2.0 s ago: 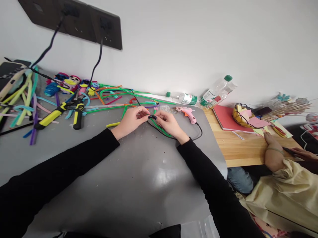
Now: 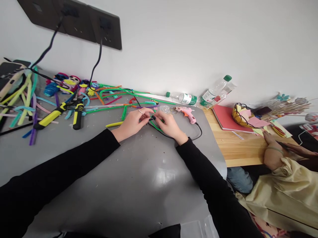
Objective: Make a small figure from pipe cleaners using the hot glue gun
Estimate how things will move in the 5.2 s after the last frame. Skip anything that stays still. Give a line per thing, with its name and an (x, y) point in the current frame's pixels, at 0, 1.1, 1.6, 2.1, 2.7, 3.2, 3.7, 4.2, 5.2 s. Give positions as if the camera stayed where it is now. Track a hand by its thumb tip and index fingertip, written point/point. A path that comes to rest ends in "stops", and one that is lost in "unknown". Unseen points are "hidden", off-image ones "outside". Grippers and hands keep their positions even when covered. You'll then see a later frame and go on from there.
bent green pipe cleaner: (156, 125) (154, 126) (155, 125) (156, 127) (155, 128) (155, 124) (153, 117) (158, 125) (159, 127)

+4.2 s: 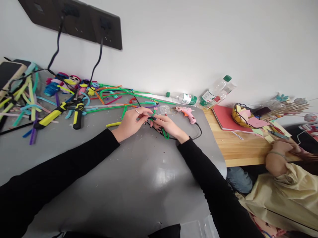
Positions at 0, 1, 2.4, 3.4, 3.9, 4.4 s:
bent green pipe cleaner: (158, 125) (160, 127) (157, 124) (152, 114) (150, 113) (148, 113)
left hand: (148, 115)/(151, 114) (149, 119)/(156, 116) (147, 116)/(152, 115) (142, 107)/(147, 106) (140, 104)/(143, 104) (136, 102)/(140, 101)
right hand: (152, 118)/(152, 125) (153, 119)/(154, 125) (151, 119)/(157, 125) (157, 113)/(162, 120) (158, 119)/(158, 122) (156, 118)/(153, 122)

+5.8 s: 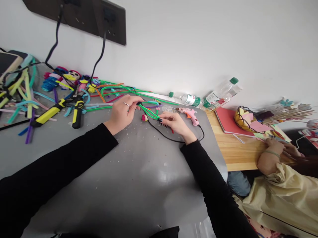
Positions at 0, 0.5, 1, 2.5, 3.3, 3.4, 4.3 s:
left hand: (136, 101)/(142, 102) (136, 101)/(142, 102) (136, 101)/(142, 103) (140, 107)/(145, 104) (143, 109)/(148, 106) (145, 110)/(148, 107) (149, 114)/(153, 107)
right hand: (159, 121)/(155, 120) (159, 118)/(155, 119) (160, 118)/(156, 119) (161, 113)/(158, 111) (161, 111)/(158, 113) (162, 111)/(158, 110) (160, 116)/(156, 114)

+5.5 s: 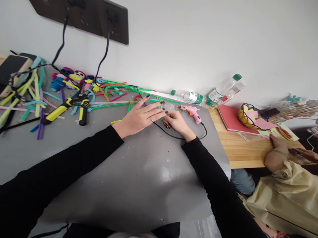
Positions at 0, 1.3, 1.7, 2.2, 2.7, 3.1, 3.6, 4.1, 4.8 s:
bent green pipe cleaner: (163, 115) (157, 118) stops
left hand: (154, 116)/(165, 114) (155, 118)/(157, 116) (153, 116)/(153, 119) (155, 120)/(153, 118) (153, 118)/(150, 119) (152, 118)/(151, 119) stops
right hand: (160, 115)/(163, 121) (159, 115)/(158, 121) (158, 118)/(156, 120) (158, 118)/(156, 120) stops

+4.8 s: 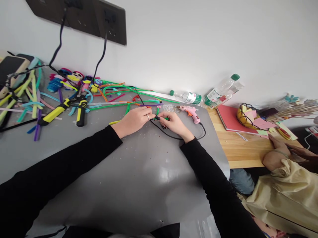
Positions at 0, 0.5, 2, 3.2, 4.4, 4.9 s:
left hand: (152, 116)/(152, 119) (152, 117)/(153, 117) (151, 116)/(157, 115) (153, 114)/(155, 110) (149, 113)/(152, 108) (149, 113)/(152, 109)
right hand: (157, 117)/(157, 121) (158, 119)/(154, 119) (159, 119)/(155, 119) (158, 114)/(159, 116) (160, 111)/(162, 123) (172, 104)/(161, 108)

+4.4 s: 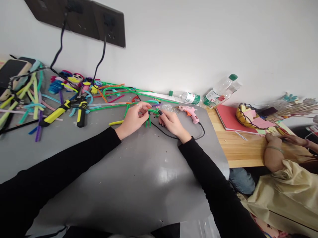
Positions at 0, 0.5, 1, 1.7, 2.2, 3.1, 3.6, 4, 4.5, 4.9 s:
left hand: (148, 114)/(151, 109) (148, 114)/(151, 109) (150, 115)/(152, 111) (150, 116)/(152, 110) (151, 116)/(151, 111) (154, 115)/(151, 110) stops
right hand: (159, 111)/(161, 123) (171, 104)/(160, 108) (158, 114)/(155, 114) (158, 117)/(155, 117) (158, 118)/(155, 118) (158, 117)/(156, 118) (157, 118)/(156, 119) (156, 118)/(155, 119) stops

